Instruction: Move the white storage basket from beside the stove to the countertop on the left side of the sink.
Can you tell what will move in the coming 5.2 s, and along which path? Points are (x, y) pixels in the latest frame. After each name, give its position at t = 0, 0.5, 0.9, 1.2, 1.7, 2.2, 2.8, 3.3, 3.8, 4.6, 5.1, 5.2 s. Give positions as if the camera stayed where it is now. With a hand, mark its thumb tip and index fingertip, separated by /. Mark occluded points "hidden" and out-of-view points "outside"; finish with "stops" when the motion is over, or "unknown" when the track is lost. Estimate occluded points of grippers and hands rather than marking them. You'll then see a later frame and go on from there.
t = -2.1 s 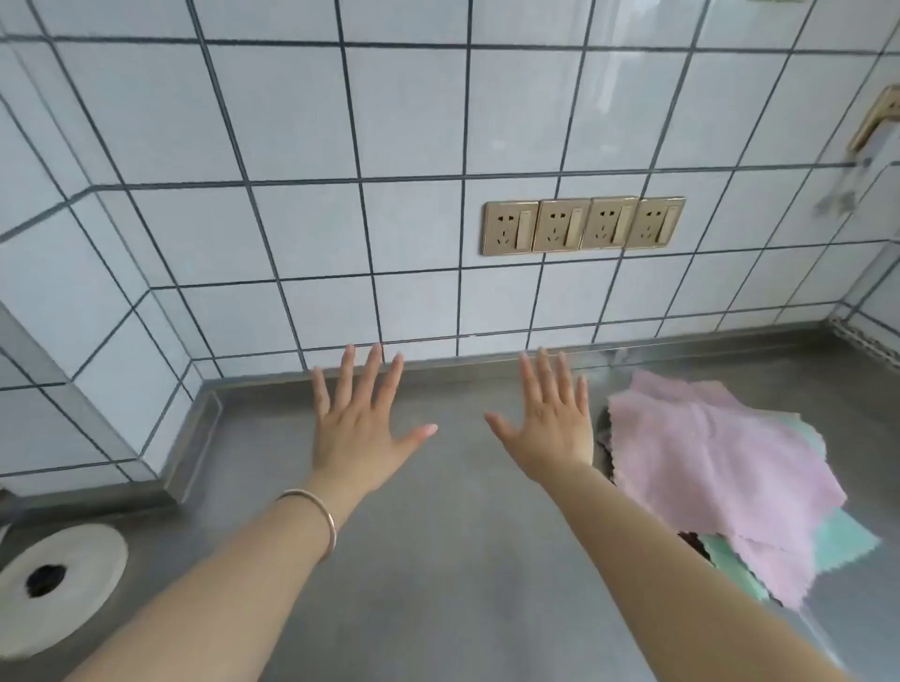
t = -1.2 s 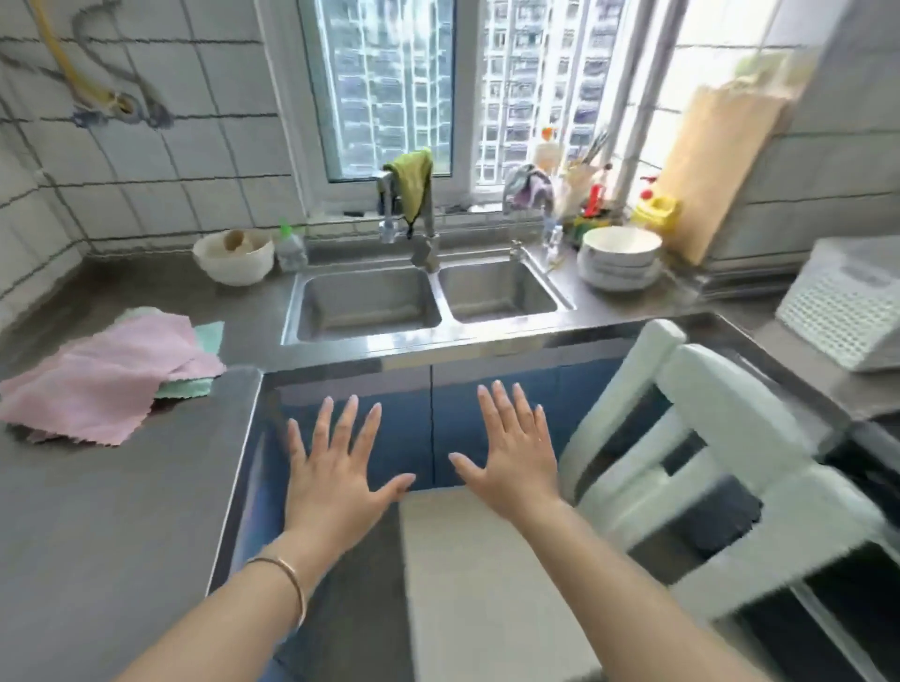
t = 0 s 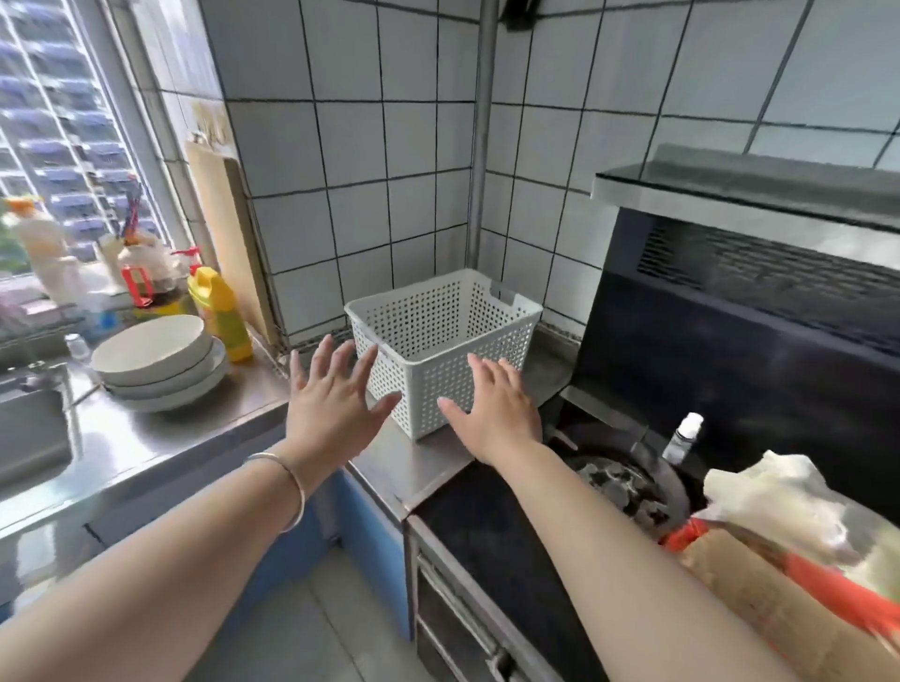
white perforated storage basket: (443, 345) (443, 345) (443, 362) (444, 364) (410, 345) (154, 355) hidden hidden hidden hidden hidden hidden
left hand: (401, 385)/(374, 333) (420, 296)/(397, 276) (380, 334)/(355, 340) (374, 333)/(362, 348) (317, 301)/(312, 318) outside unknown
right hand: (443, 392)/(475, 345) (494, 284)/(502, 270) (504, 292)/(510, 282) (510, 294)/(512, 295) (479, 278)/(484, 284) (272, 238)/(291, 253) unknown

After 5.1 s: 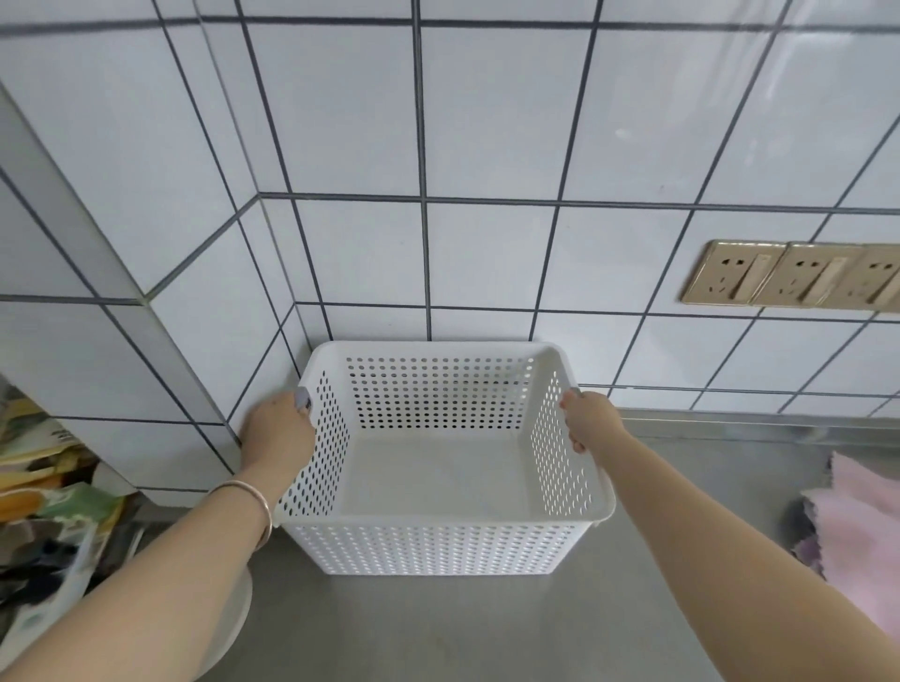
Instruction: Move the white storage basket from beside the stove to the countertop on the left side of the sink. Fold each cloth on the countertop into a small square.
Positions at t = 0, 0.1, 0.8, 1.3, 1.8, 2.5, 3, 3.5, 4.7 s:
white perforated storage basket: (439, 461) (443, 460) (435, 466) (413, 456) stops
pink and green cloth: (861, 541) (861, 541) (861, 541) (861, 541) (861, 541) outside outside outside outside
left hand: (291, 408)/(301, 421) (303, 408)/(304, 418) (300, 403)/(301, 399) (719, 528)/(739, 495) outside (890, 558)/outside (742, 454)/(814, 443) outside (575, 657)/(547, 649)
right hand: (570, 399)/(559, 410) (572, 396)/(564, 416) (576, 403)/(578, 429) (832, 644)/(818, 602) outside outside outside outside (816, 668)/(813, 677)

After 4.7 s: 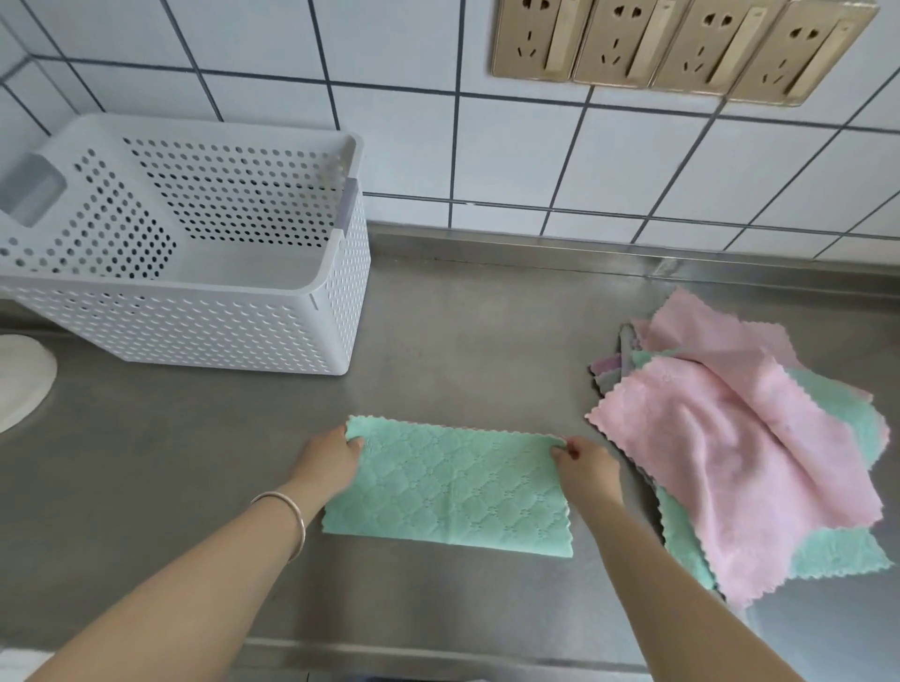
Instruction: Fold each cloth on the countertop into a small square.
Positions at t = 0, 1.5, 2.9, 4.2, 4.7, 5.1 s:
pink and green cloth: (453, 487) (408, 463) (403, 451) (427, 335) stops
pink and green cloth: (738, 464) (738, 464) (738, 464) (773, 412) (827, 448) (859, 443)
left hand: (354, 436)/(342, 433) (428, 414)/(427, 445) (392, 489)/(381, 448) (584, 397)/(581, 374) (679, 381)/(670, 380) (624, 334)/(577, 318)
right hand: (562, 449)/(562, 457) (412, 506)/(419, 459) (404, 487)/(430, 460) (657, 415)/(647, 390) (717, 414)/(729, 398) (768, 376)/(815, 376)

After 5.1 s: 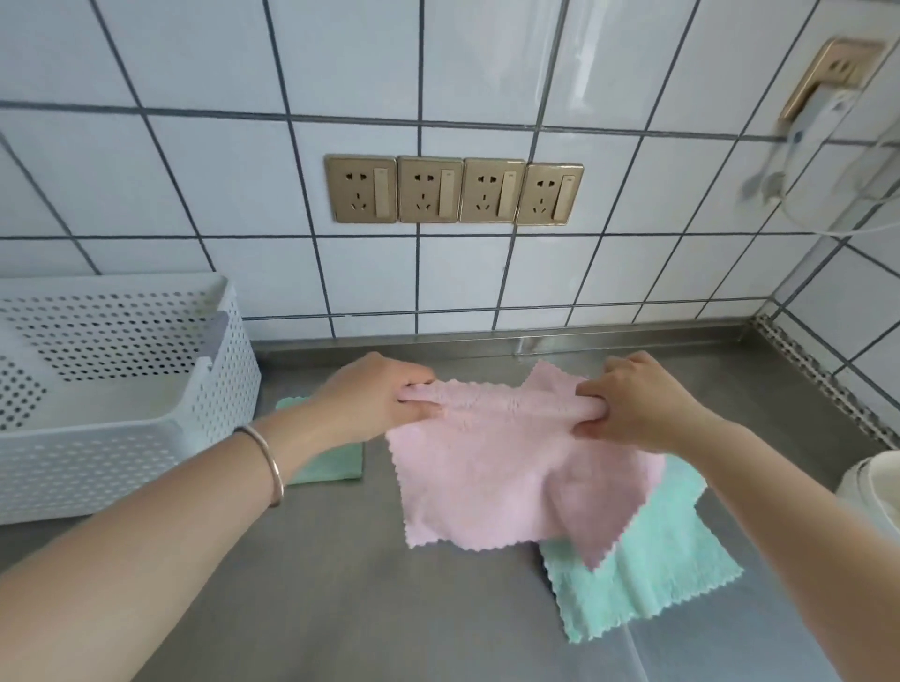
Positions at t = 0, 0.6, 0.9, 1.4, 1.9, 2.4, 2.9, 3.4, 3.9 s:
pink and green cloth: (513, 464) (310, 472) (326, 604) (336, 624) (348, 603) (345, 599) (349, 597) (338, 594) (293, 591)
left hand: (442, 409)/(398, 403) (136, 500)/(173, 483) outside (196, 634)/(211, 639) (215, 577)/(211, 566) (219, 573)/(206, 586) (347, 675)/(340, 611) (355, 585)/(364, 549) (256, 567)/(260, 595)
right hand: (568, 423)/(596, 417) (426, 476)/(436, 467) (449, 662)/(450, 659) (445, 593)/(449, 605) (444, 553)/(445, 562) (437, 540)/(447, 543) (443, 614)/(463, 592) (425, 602)/(430, 595) (285, 673)/(282, 588)

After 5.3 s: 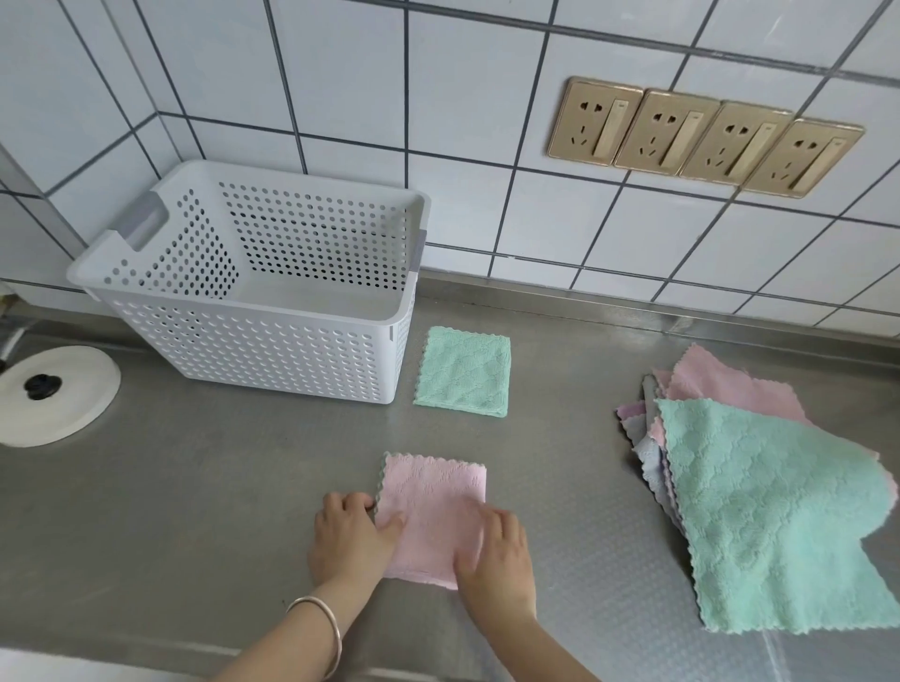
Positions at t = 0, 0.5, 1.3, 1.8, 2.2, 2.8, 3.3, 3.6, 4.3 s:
pink and green cloth: (432, 518) (392, 509) (282, 463) (271, 454) stops
pink and green cloth: (776, 513) (776, 513) (776, 513) (776, 513) (776, 513) (797, 494) (806, 530) (624, 491) (507, 427)
left hand: (400, 512)/(373, 510) (350, 495)/(331, 500) (258, 444)/(244, 428) (598, 501)/(598, 478) (695, 551)/(698, 538) (760, 490)/(771, 499) (789, 479)/(755, 447) (619, 438)/(629, 422) (425, 449)/(446, 443)
right hand: (460, 543)/(473, 507) (436, 523)/(433, 515) (355, 467)/(359, 458) (670, 576)/(674, 566) (703, 615)/(703, 615) (845, 569)/(863, 586) outside (748, 425)/(832, 435) (626, 465)/(608, 462)

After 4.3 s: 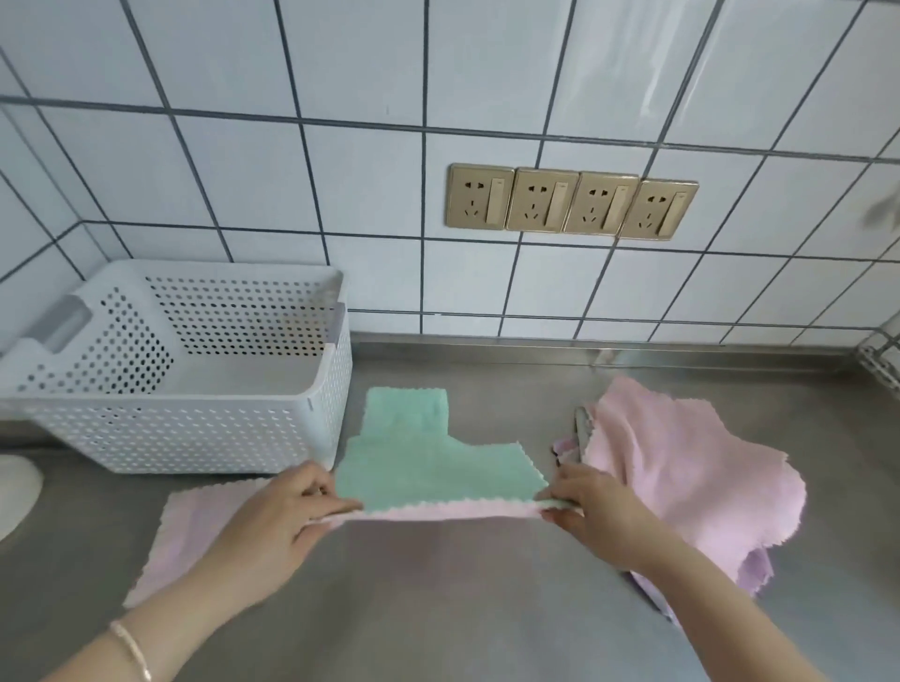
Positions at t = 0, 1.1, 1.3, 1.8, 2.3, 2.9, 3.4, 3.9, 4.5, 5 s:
pink and green cloth: (439, 481) (438, 598) (439, 590) (439, 590) (443, 584) (442, 576) (403, 560) (383, 569) (385, 579) (392, 587)
left hand: (343, 517)/(365, 508) (327, 568)/(318, 586) (338, 542)/(337, 540) (340, 533)/(331, 532) (416, 569)/(420, 523) (458, 582)/(453, 520) (409, 526)/(419, 546) (341, 547)/(344, 530) (336, 556)/(317, 558) (341, 573)/(325, 591)
right hand: (539, 504)/(525, 503) (523, 561)/(523, 572) (520, 544)/(514, 549) (521, 536)/(522, 542) (542, 575)/(551, 556) (540, 582)/(540, 576) (414, 605)/(405, 559) outside/(403, 542) (405, 647)/(394, 554) (420, 579)/(424, 581)

